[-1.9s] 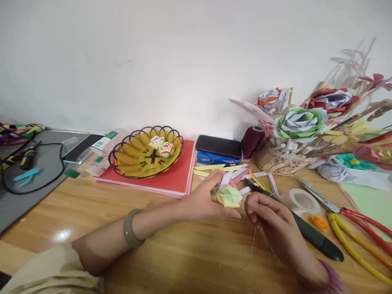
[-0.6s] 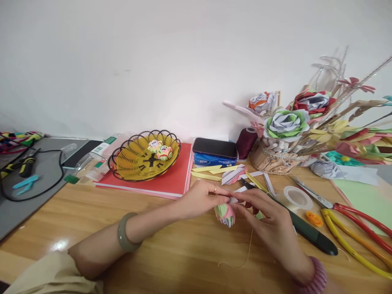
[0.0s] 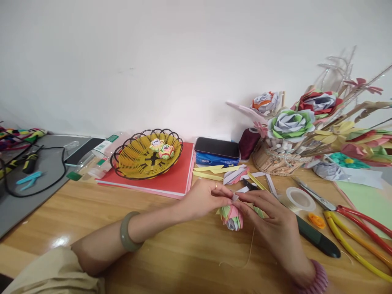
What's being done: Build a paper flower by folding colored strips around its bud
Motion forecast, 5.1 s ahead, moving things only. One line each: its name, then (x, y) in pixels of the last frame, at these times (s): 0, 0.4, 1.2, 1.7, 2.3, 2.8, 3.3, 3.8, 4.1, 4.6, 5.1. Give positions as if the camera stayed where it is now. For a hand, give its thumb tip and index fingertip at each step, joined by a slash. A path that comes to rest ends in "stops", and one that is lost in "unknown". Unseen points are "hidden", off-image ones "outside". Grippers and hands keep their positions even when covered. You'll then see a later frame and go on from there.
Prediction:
multicolored paper flower bud: (231, 216) (234, 224) (232, 226) (231, 229) (230, 235) (230, 238) (231, 232) (232, 225) (230, 226) (231, 225) (232, 212)
left hand: (236, 203)/(238, 199) (238, 208)/(231, 204) (237, 210)/(227, 204) (237, 213)/(228, 207) (237, 220)/(231, 212) (233, 224)/(229, 216) (234, 216)/(229, 211) (231, 210)/(230, 207) (231, 212)/(229, 207) (229, 211)/(226, 208) (240, 217)/(245, 197)
right hand: (238, 203)/(234, 197) (237, 209)/(237, 208) (233, 208)/(238, 211) (233, 215)/(238, 214) (234, 219)/(233, 217) (231, 221)/(234, 222) (231, 215)/(236, 218) (231, 209)/(237, 213) (231, 210)/(236, 213) (228, 207)/(238, 215) (245, 204)/(244, 206)

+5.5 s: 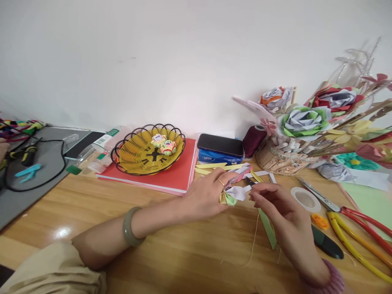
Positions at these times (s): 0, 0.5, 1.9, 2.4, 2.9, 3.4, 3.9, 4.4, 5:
multicolored paper flower bud: (232, 196) (236, 203) (244, 193) (231, 199) (235, 206) (236, 217) (237, 220) (239, 219) (236, 217)
left hand: (232, 203)/(238, 174) (235, 208)/(240, 183) (229, 181)/(247, 176) (244, 195)/(241, 198) (243, 201)/(247, 201) (239, 191)/(235, 199) (244, 202)/(235, 201) (242, 203)/(234, 200) (235, 203)/(230, 198)
right hand: (253, 194)/(252, 189) (242, 197)/(243, 209) (245, 202)/(252, 175) (237, 207)/(233, 180) (244, 202)/(236, 188) (243, 201)/(242, 206) (243, 201)/(239, 202) (240, 202)/(239, 204) (238, 202)/(237, 201)

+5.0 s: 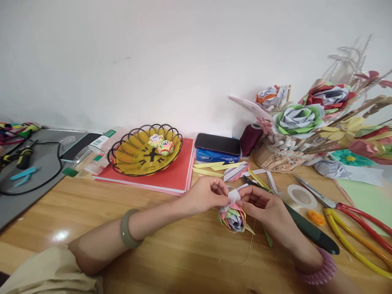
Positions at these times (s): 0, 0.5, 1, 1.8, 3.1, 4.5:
multicolored paper flower bud: (233, 216) (233, 216) (232, 218) (228, 193) (239, 212) (228, 203)
left hand: (232, 202)/(227, 197) (234, 204)/(231, 199) (236, 206)/(227, 199) (233, 200)/(235, 181) (235, 187)/(245, 193) (233, 201)/(237, 193)
right hand: (235, 201)/(234, 200) (233, 200)/(236, 203) (232, 201)/(237, 208) (236, 197)/(236, 207) (240, 194)/(234, 192) (237, 200)/(232, 196)

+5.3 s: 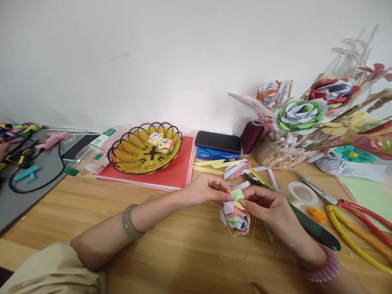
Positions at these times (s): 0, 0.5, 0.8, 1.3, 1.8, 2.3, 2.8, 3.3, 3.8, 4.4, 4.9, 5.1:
multicolored paper flower bud: (235, 216) (232, 220) (230, 220) (229, 219) (229, 223) (229, 215) (228, 191) (228, 194) (229, 196) (234, 196) (234, 208) (230, 211)
left hand: (238, 200)/(232, 197) (239, 204)/(234, 201) (236, 205)/(232, 202) (238, 203)/(230, 200) (233, 210)/(227, 203) (232, 200)/(230, 196) (239, 208)/(234, 178) (242, 208)/(234, 188) (242, 213)/(232, 187) (238, 207)/(238, 188) (234, 186)/(237, 190) (236, 200)/(236, 195)
right hand: (236, 199)/(238, 203) (235, 201)/(238, 205) (234, 202)/(241, 207) (234, 206)/(236, 206) (231, 207)/(238, 210) (239, 202)/(241, 208) (251, 193)/(247, 190) (237, 200)/(240, 211) (238, 200)/(244, 213) (252, 189)/(247, 178) (238, 191)/(233, 187) (231, 193)/(227, 189)

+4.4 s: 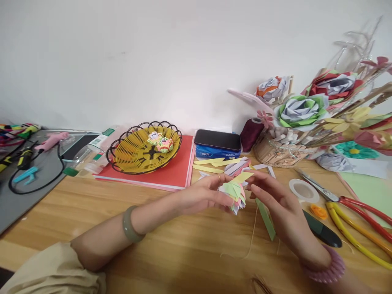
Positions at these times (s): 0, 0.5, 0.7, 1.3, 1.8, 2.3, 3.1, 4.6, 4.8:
multicolored paper flower bud: (233, 195) (234, 207) (230, 210) (230, 207) (227, 206) (232, 213) (230, 219) (228, 187) (228, 186)
left hand: (238, 206)/(238, 187) (233, 185)/(237, 188) (236, 198)/(236, 194) (234, 186)/(232, 193) (233, 191)/(232, 191) (236, 197)/(232, 192) (235, 202)/(230, 196) (241, 208)/(238, 178) (232, 194)/(232, 175)
right hand: (252, 187)/(246, 177) (237, 190)/(233, 185) (231, 192)/(227, 188) (231, 190)/(230, 197) (234, 191)/(231, 197) (235, 195)/(235, 198) (234, 199)/(239, 202) (252, 192)/(249, 189) (242, 188)/(238, 201)

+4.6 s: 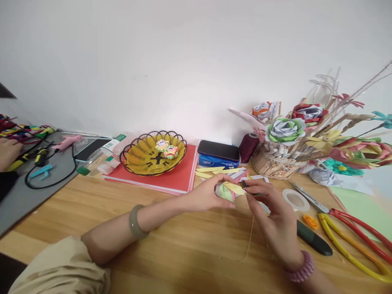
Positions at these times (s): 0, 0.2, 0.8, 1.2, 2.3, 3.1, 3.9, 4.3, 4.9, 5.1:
multicolored paper flower bud: (227, 191) (228, 190) (228, 192) (227, 192) (235, 192) (232, 202) (214, 211) (215, 212) (220, 196) (222, 193)
left hand: (239, 210)/(236, 184) (231, 198)/(231, 180) (238, 205)/(231, 185) (241, 208)/(230, 184) (230, 181)/(244, 192) (228, 216)/(232, 210) (210, 217)/(218, 207) (212, 217)/(218, 214) (220, 211)/(228, 186) (228, 214)/(228, 183)
right hand: (248, 196)/(246, 193) (239, 191)/(236, 203) (236, 197)/(240, 212) (236, 196)/(243, 213) (232, 208)/(238, 176) (225, 215)/(228, 180) (221, 218)/(214, 203) (219, 218)/(214, 206) (235, 202)/(232, 188) (235, 205)/(234, 198)

